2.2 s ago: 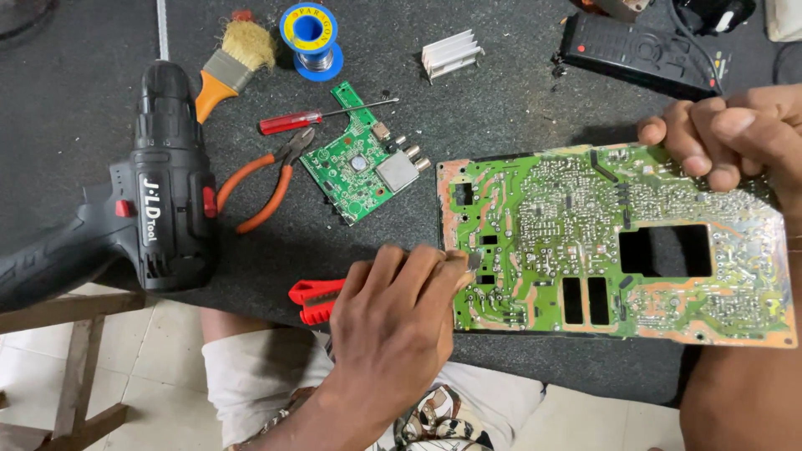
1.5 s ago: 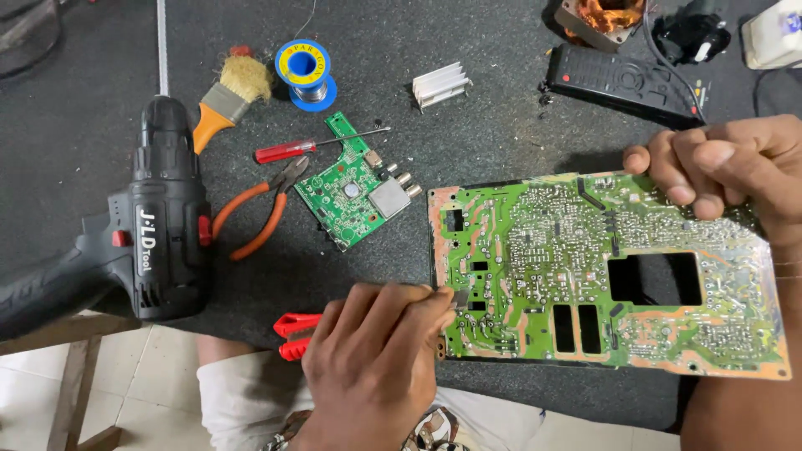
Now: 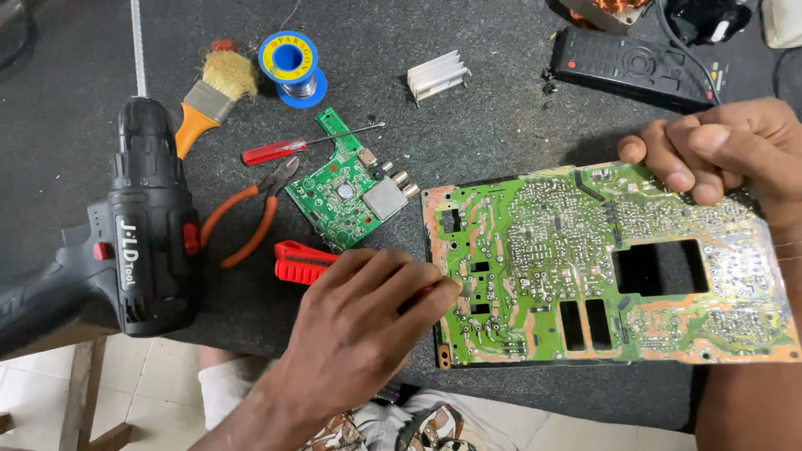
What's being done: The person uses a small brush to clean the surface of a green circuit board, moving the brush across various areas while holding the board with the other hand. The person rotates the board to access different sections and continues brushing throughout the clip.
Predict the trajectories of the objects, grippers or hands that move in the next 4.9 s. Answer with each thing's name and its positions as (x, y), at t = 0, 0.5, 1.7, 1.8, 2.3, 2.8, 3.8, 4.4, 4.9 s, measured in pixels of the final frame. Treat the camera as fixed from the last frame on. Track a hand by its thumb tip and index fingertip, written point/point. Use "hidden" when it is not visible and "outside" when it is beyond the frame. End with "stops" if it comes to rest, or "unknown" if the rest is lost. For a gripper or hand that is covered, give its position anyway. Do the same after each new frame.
large green circuit board: (603, 271) (595, 262) stops
left hand: (435, 297)/(453, 291) (438, 299)/(455, 290) (409, 312)/(457, 290) (421, 305)/(462, 286) (418, 310)/(460, 289) (424, 305)/(459, 289) (422, 299)/(457, 288) (424, 302)/(456, 290) (426, 296)/(457, 291)
right hand: (691, 127)/(741, 184) (673, 124)/(719, 171) (671, 124)/(714, 173) (669, 126)/(713, 171) (672, 128)/(705, 178) (672, 123)/(703, 184) (666, 126)/(701, 187) (666, 125)/(711, 171) (669, 122)/(716, 170)

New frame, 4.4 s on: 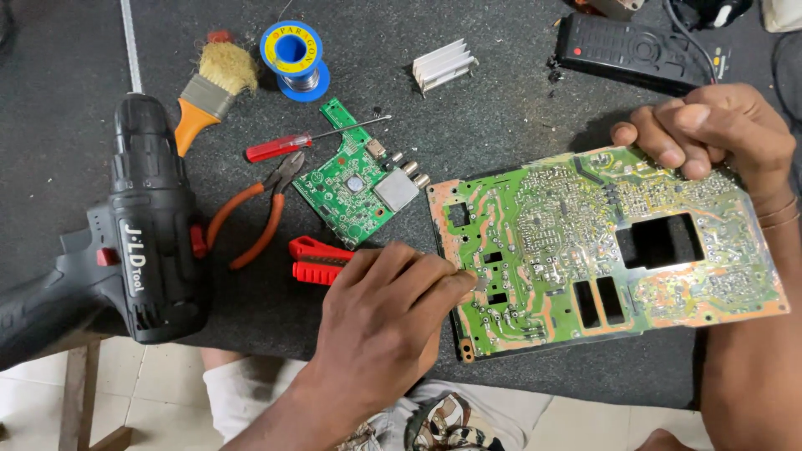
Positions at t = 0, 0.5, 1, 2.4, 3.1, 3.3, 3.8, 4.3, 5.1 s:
red utility knife: (322, 263) (324, 260) (325, 261) (321, 263) (317, 266) (318, 267) (314, 268) (313, 282) (300, 304)
left hand: (441, 296)/(474, 282) (443, 290)/(475, 284) (441, 297)/(479, 280) (465, 283)/(471, 280) (460, 284)/(469, 283) (449, 280)/(465, 284) (440, 292)/(464, 287) (448, 291)/(464, 286) (444, 283)/(452, 280)
right hand: (680, 112)/(725, 158) (684, 109)/(732, 156) (683, 109)/(734, 154) (688, 111)/(737, 157) (693, 113)/(738, 160) (691, 109)/(740, 155) (697, 111)/(744, 160) (691, 112)/(729, 164) (708, 115)/(753, 160)

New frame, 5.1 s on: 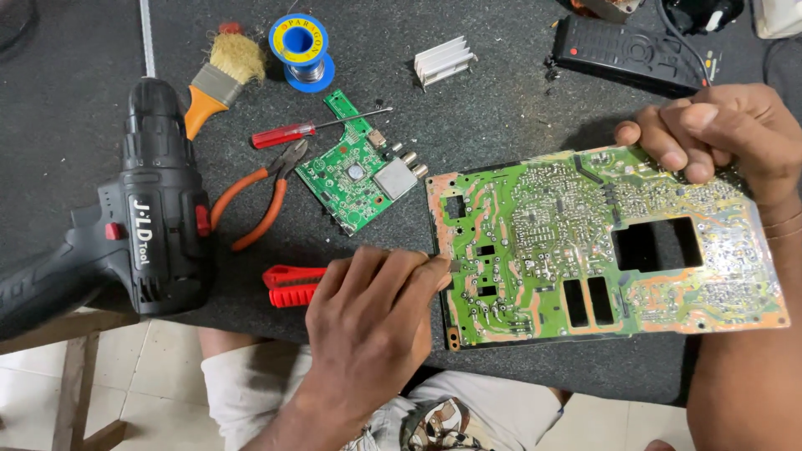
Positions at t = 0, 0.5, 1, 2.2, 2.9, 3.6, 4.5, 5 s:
large green circuit board: (601, 249) (608, 256) (608, 250) (601, 304) stops
red utility knife: (298, 284) (311, 345) (321, 362) (309, 316) (306, 309) stops
left hand: (437, 268)/(445, 267) (444, 294)/(453, 271) (449, 286)/(448, 266) (435, 280)/(452, 254) (430, 282)/(454, 255) (431, 284)/(449, 263) (443, 270)/(449, 266) (448, 266)/(450, 263)
right hand: (692, 113)/(735, 156) (710, 107)/(757, 161) (706, 110)/(734, 159) (758, 252)/(770, 309) (777, 311)/(764, 325) (763, 257)/(770, 314) stops

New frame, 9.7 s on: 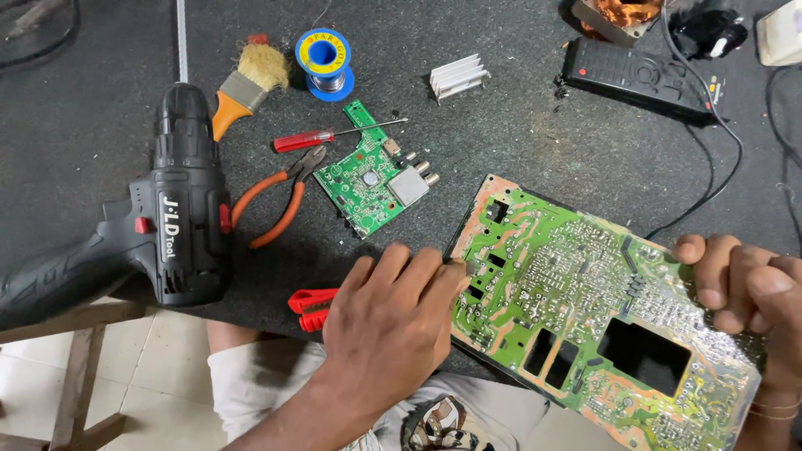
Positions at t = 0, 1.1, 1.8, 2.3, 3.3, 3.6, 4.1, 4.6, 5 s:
large green circuit board: (599, 311) (597, 312) (597, 307) (579, 309) (570, 299) (586, 288) (591, 289) (612, 299) (612, 301)
red utility knife: (315, 308) (305, 308) (304, 306) (301, 307) (313, 309) (356, 297) (375, 254) (374, 259) (377, 280)
left hand: (458, 282)/(455, 275) (446, 264)/(444, 256) (447, 263)/(441, 252) (448, 264)/(445, 260) (470, 247)/(459, 247) (526, 245)/(514, 238) (533, 234)/(521, 223) (539, 245)/(529, 235) (521, 248)/(524, 234)
right hand: (756, 276)/(766, 330) (763, 279)/(768, 331) (777, 285)/(773, 332) (706, 241)/(690, 257) (530, 235)/(533, 198) (572, 194)/(585, 184) (587, 213)/(557, 166) (615, 199)/(557, 176) (597, 220)/(578, 192)

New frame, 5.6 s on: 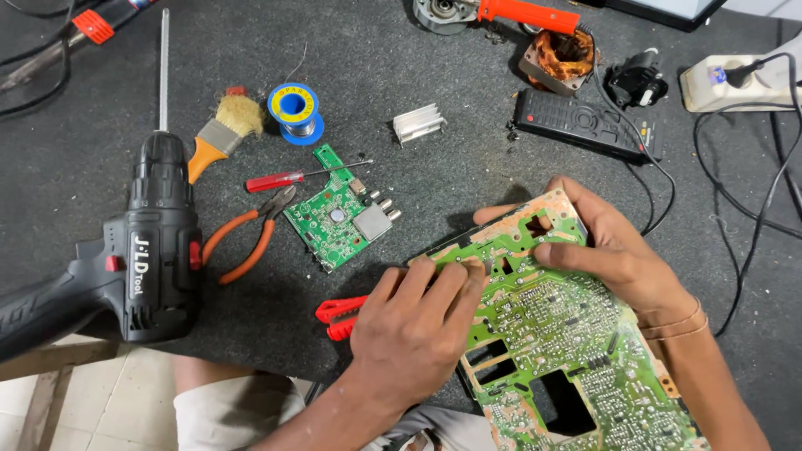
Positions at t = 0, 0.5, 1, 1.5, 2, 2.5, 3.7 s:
red utility knife: (342, 316) (343, 317) (341, 317) (340, 318) (336, 321) (339, 315) (337, 287)
right hand: (534, 255)/(542, 231) (531, 258)/(546, 230) (531, 258)/(547, 230) (532, 259)/(559, 230) (528, 259)/(555, 231) (531, 260)/(555, 233) (529, 260)/(547, 235)

